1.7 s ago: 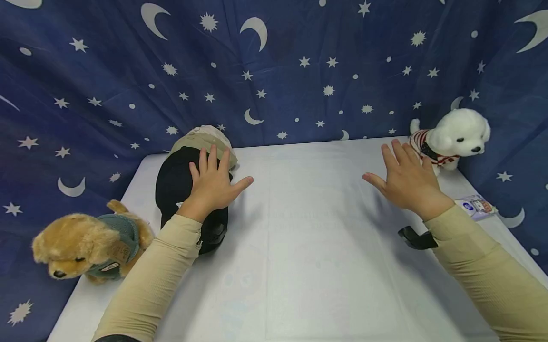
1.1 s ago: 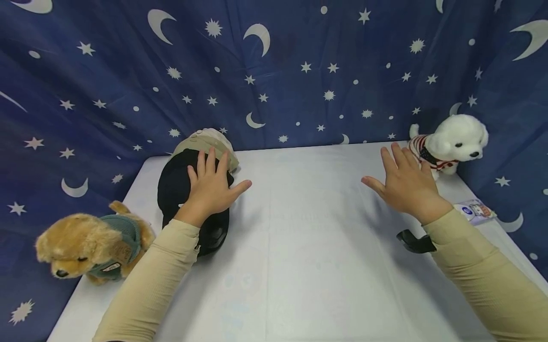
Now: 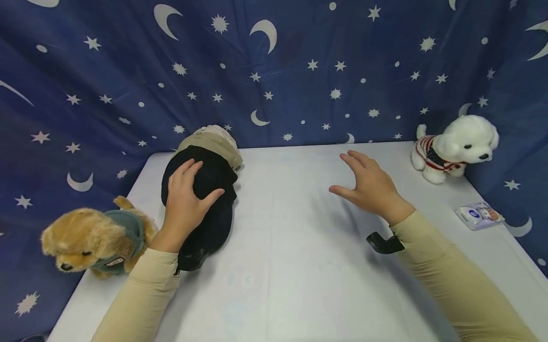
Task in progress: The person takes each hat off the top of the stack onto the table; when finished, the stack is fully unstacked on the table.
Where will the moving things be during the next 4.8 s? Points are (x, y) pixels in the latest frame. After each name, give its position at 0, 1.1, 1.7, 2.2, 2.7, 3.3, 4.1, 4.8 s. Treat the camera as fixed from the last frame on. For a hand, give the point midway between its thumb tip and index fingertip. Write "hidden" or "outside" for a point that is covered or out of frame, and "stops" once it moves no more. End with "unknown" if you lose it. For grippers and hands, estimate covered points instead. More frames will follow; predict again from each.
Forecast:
navy cap with white R: (205, 204) (205, 204) (205, 204) (192, 201) (188, 202) (194, 211) (207, 204) (253, 193)
left hand: (211, 178) (176, 213) (176, 220) (177, 220) (177, 220) (177, 224) (195, 224) (225, 217)
right hand: (336, 172) (266, 182) (227, 188) (214, 183) (208, 183) (211, 189) (234, 177) (269, 160)

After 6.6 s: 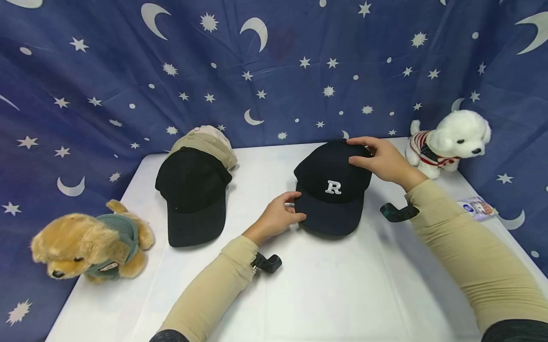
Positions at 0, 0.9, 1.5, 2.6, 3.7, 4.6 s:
navy cap with white R: (332, 187) (353, 172) (359, 162) (367, 156) (373, 151) (373, 151)
left hand: (303, 204) (324, 190) (333, 181) (348, 175) (363, 176) (338, 171)
right hand: (347, 151) (364, 135) (369, 125) (378, 121) (384, 116) (375, 126)

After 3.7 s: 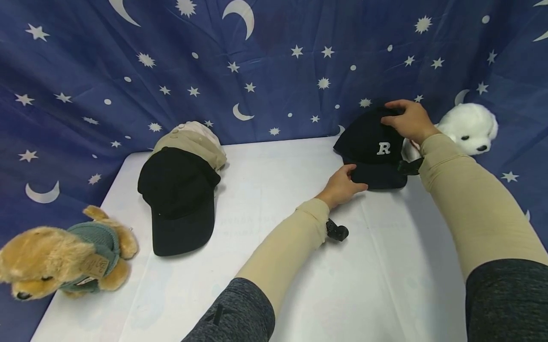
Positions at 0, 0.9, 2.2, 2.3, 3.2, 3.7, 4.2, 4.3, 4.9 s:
left hand: (360, 175) (333, 170) (237, 187) (231, 188) (185, 204) (165, 208) (157, 215) stops
right hand: (383, 110) (374, 121) (301, 162) (296, 164) (260, 175) (246, 181) (229, 186) (224, 187) (203, 189)

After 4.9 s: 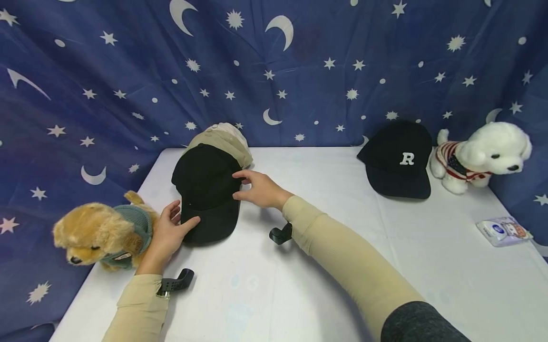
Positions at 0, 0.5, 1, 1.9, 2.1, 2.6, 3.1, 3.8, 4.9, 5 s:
plain black cap: (209, 192) (208, 192) (207, 194) (212, 181) (218, 179) (229, 175) (248, 176) (268, 185) (287, 197) (289, 197)
left hand: (188, 208) (188, 207) (188, 207) (192, 199) (197, 197) (209, 196) (226, 198) (243, 203) (260, 209) (261, 209)
right hand: (233, 185) (227, 187) (226, 188) (235, 170) (240, 166) (254, 161) (274, 160) (291, 163) (305, 163) (306, 162)

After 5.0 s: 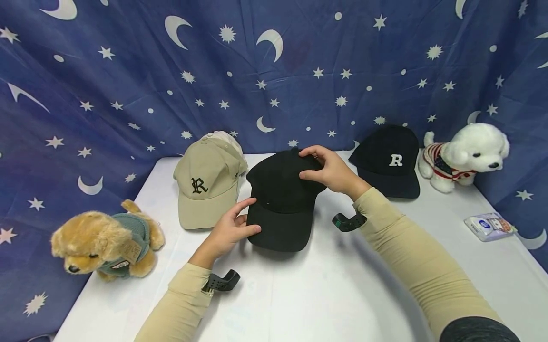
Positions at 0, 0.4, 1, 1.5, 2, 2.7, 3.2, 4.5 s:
plain black cap: (283, 199) (289, 197) (297, 197) (306, 195) (314, 189) (320, 184) (322, 178) (324, 166)
left hand: (257, 214) (263, 214) (271, 215) (281, 214) (287, 214) (295, 209) (300, 200) (307, 187)
right hand: (299, 166) (303, 163) (310, 161) (318, 157) (325, 152) (330, 146) (333, 142) (336, 133)

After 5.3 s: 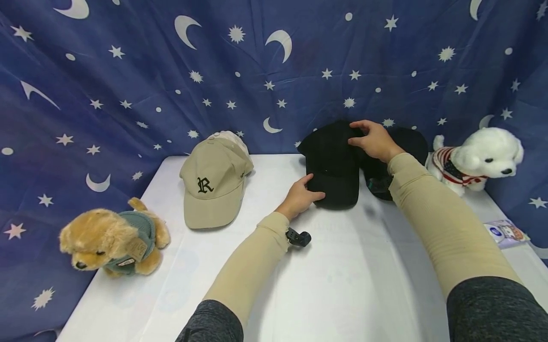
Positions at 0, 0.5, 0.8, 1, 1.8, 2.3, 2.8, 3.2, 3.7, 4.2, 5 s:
left hand: (318, 183) (320, 183) (321, 183) (322, 184) (322, 184) (307, 181) (287, 185) (274, 189) (253, 192) (231, 194) (204, 198)
right hand: (348, 132) (349, 133) (350, 134) (351, 134) (362, 140) (364, 150) (359, 161) (350, 166) (333, 172) (317, 175) (293, 178)

